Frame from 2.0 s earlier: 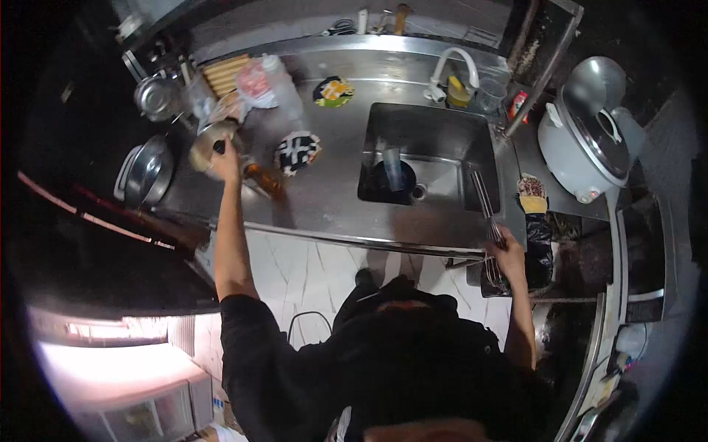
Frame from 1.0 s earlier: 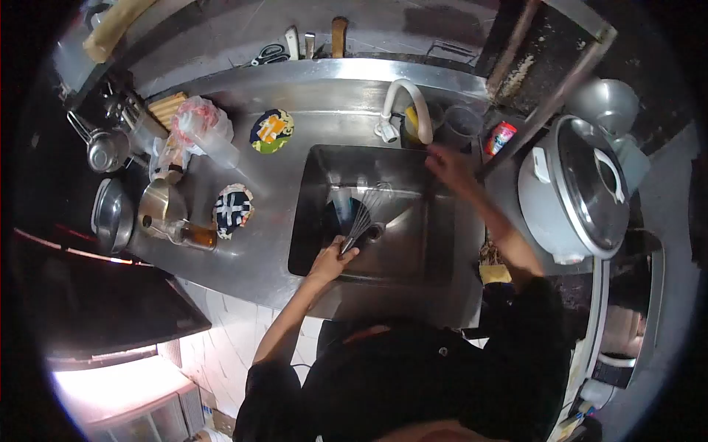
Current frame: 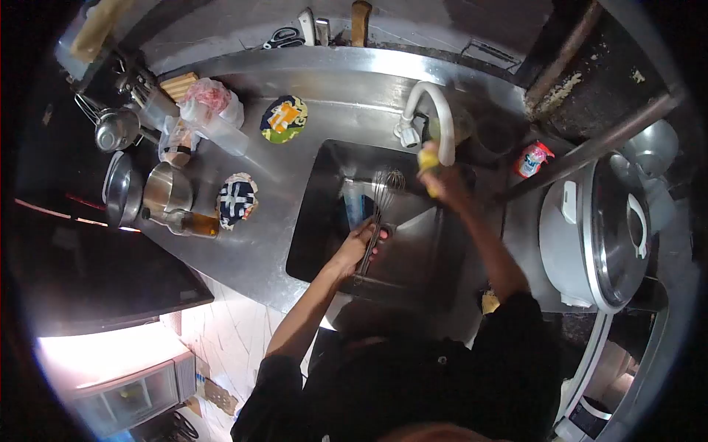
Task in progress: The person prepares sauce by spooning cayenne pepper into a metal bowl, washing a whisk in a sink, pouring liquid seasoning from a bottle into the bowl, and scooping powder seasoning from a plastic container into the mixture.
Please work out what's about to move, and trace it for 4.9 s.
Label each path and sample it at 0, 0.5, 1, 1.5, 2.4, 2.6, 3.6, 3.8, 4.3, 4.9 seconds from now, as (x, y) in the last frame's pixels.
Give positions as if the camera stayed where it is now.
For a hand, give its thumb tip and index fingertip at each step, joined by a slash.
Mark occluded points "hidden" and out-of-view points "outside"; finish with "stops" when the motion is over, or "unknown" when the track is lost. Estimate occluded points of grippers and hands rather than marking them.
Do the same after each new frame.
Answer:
metal wire whisk: (376, 219) (381, 230) (371, 235) (380, 235) (380, 245) (381, 241) (378, 253) (374, 243) (379, 245) (380, 225)
yellow dish sponge: (428, 161) (398, 183) (398, 187) (400, 197) (392, 216) (405, 186) (384, 241) (390, 185) (398, 207) (383, 254)
left hand: (373, 224)/(381, 222) (378, 232)/(380, 223) (367, 238)/(376, 242) (373, 241)/(386, 244) (374, 252)/(381, 257) (369, 257)/(376, 256) (371, 252)/(379, 247) (363, 252)/(372, 245) (371, 249)/(379, 246) (381, 215)/(385, 213)
right hand: (423, 169)/(426, 150) (388, 192)/(387, 173) (393, 195)/(391, 176) (388, 207)/(384, 194) (378, 217)/(374, 205) (397, 176)/(395, 173) (372, 241)/(366, 230) (391, 185)/(386, 179) (391, 202)/(391, 189) (378, 232)/(369, 233)

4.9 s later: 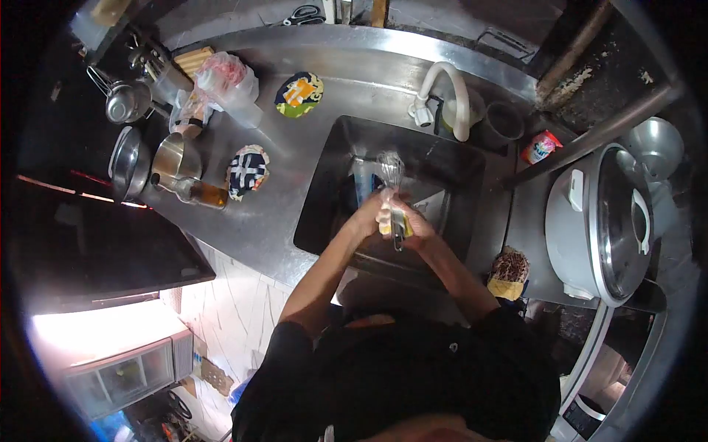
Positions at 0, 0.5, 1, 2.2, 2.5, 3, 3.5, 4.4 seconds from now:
metal wire whisk: (393, 197) (387, 171) (391, 168) (388, 210) (396, 200) (393, 217) (400, 202) (425, 173)
yellow dish sponge: (394, 225) (400, 222) (404, 226) (435, 176) (412, 202) (467, 99) (451, 113) (451, 113)
left hand: (394, 188)/(398, 187) (397, 163)/(390, 159) (400, 172)/(382, 172) (379, 224)/(372, 206) (399, 205)/(394, 207) (395, 214)/(401, 220) (404, 199)/(410, 203) (445, 184)/(447, 186)
right hand: (391, 203)/(382, 203) (388, 211)/(385, 209) (391, 226)/(391, 219) (436, 158)/(421, 162) (419, 183)/(405, 185) (471, 91)/(485, 82) (419, 128)/(423, 117) (431, 176)/(432, 177)

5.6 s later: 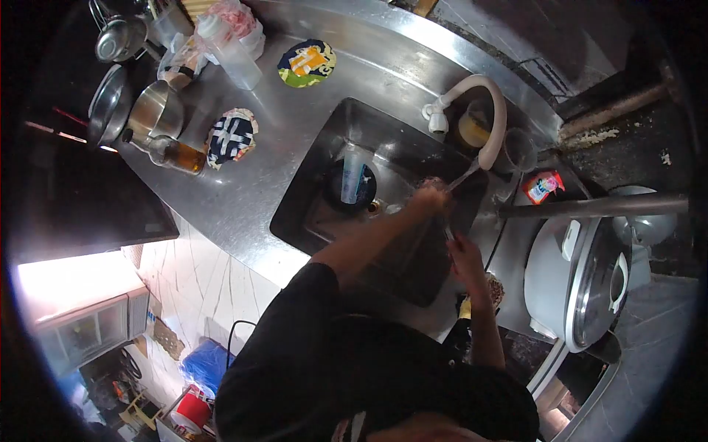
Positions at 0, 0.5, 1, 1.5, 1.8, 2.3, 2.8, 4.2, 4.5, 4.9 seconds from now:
metal wire whisk: (445, 219) (446, 228) (428, 185) (415, 183) (422, 214) (420, 224) (423, 218) (442, 202) (446, 207) (437, 202)
left hand: (452, 202)/(446, 197) (440, 171)/(448, 186) (422, 167)/(435, 183) (425, 180)/(428, 184) (424, 214)/(422, 218) (419, 229)/(413, 229) (420, 238)/(408, 225) (443, 169)/(452, 172) (452, 168)/(454, 174) (432, 165)/(442, 177)
right hand: (449, 242)/(452, 232) (453, 258)/(460, 241) (440, 185)/(434, 189) (432, 182)/(432, 183) (440, 174)/(433, 172) (442, 171)/(431, 167) (419, 190)/(441, 173) (466, 177)/(457, 169) (467, 182)/(463, 174) (454, 184)/(461, 167)

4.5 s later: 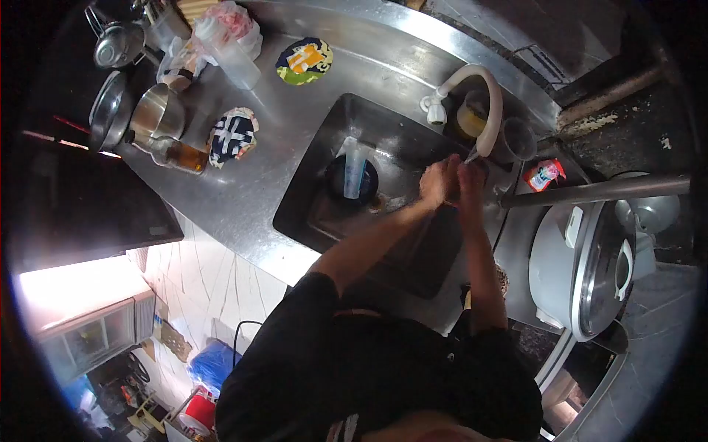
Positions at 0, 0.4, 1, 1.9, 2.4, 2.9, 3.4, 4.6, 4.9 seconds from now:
metal wire whisk: (447, 197) (438, 192) (437, 186) (385, 165) (399, 172) (420, 181) (432, 198) (391, 222) (351, 236)
left hand: (451, 158)/(454, 164) (431, 155)/(442, 167) (431, 177)/(436, 188) (348, 147)/(346, 146) (366, 156)/(360, 151) (410, 176)/(404, 167) (420, 236)/(432, 230) (394, 261)/(402, 258) (365, 263)/(375, 258)
right hand: (467, 171)/(462, 163) (453, 172)/(459, 156) (476, 173)/(474, 160) (446, 188)/(443, 170) (443, 175)/(442, 165) (435, 183)/(429, 166) (434, 153)/(435, 144) (434, 115)/(431, 111) (416, 148)/(410, 169)

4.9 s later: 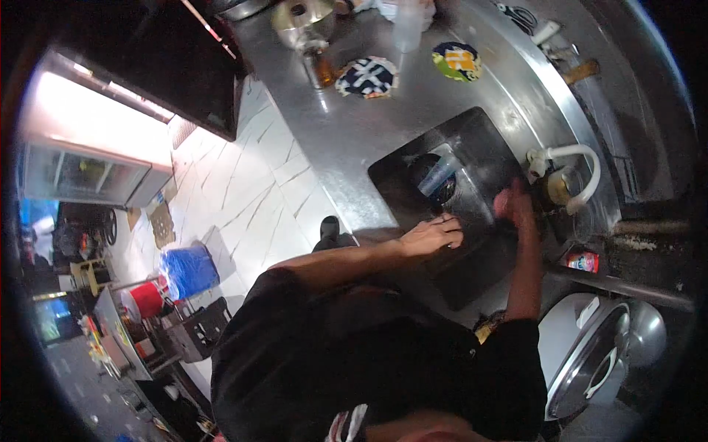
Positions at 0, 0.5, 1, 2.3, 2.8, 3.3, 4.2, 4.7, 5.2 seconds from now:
metal wire whisk: (445, 215) (480, 235) (460, 268) (485, 191) (417, 110) (277, 25) outside (349, 6) outside
left hand: (442, 244)/(455, 244) (419, 284)/(437, 287) (334, 273)/(346, 271) (271, 82)/(284, 74) (259, 53)/(270, 52) (230, 6)/outside (308, 1)/outside (324, 3)/(332, 3) (311, 1)/outside
right hand: (512, 183)/(499, 196) (469, 261)/(472, 263) (454, 289)/(459, 290) (441, 195)/(451, 200) (363, 100)/(371, 107) (244, 26)/(256, 17) (280, 85)/(296, 83) (288, 69)/(312, 81) (301, 48)/(329, 59)

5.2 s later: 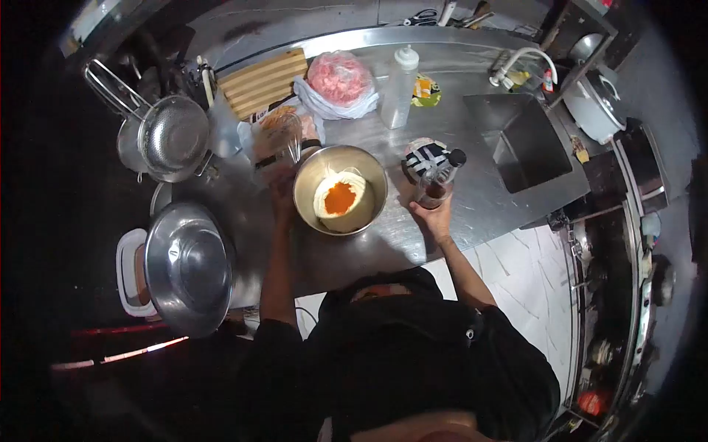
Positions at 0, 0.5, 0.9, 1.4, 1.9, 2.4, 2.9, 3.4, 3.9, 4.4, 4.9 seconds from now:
glass bottle of amber liquid: (436, 186) (415, 201) (426, 194) (439, 183) (428, 185) (423, 190) (420, 188) (418, 184) (414, 183) stops
black bottle cap: (457, 158) (394, 134) (400, 134) (411, 134) hidden hidden hidden hidden hidden hidden hidden
left hand: (290, 181)/(285, 175) (370, 89)/(396, 99) (423, 63)/(437, 90) (407, 126)/(417, 115) (290, 163)/(296, 161) (264, 215)/(271, 217) (264, 212)/(267, 210) (261, 209)/(264, 207) (263, 210)/(265, 207) (264, 209)/(265, 208) (272, 202)/(272, 201)
right hand: (410, 205)/(441, 180) (416, 240)/(415, 196) (418, 234)/(434, 187) (437, 226)/(455, 178) (448, 220)/(455, 176) (453, 223)/(449, 178) (453, 221)/(446, 177) (454, 217)/(447, 172) (452, 214)/(444, 169) stops

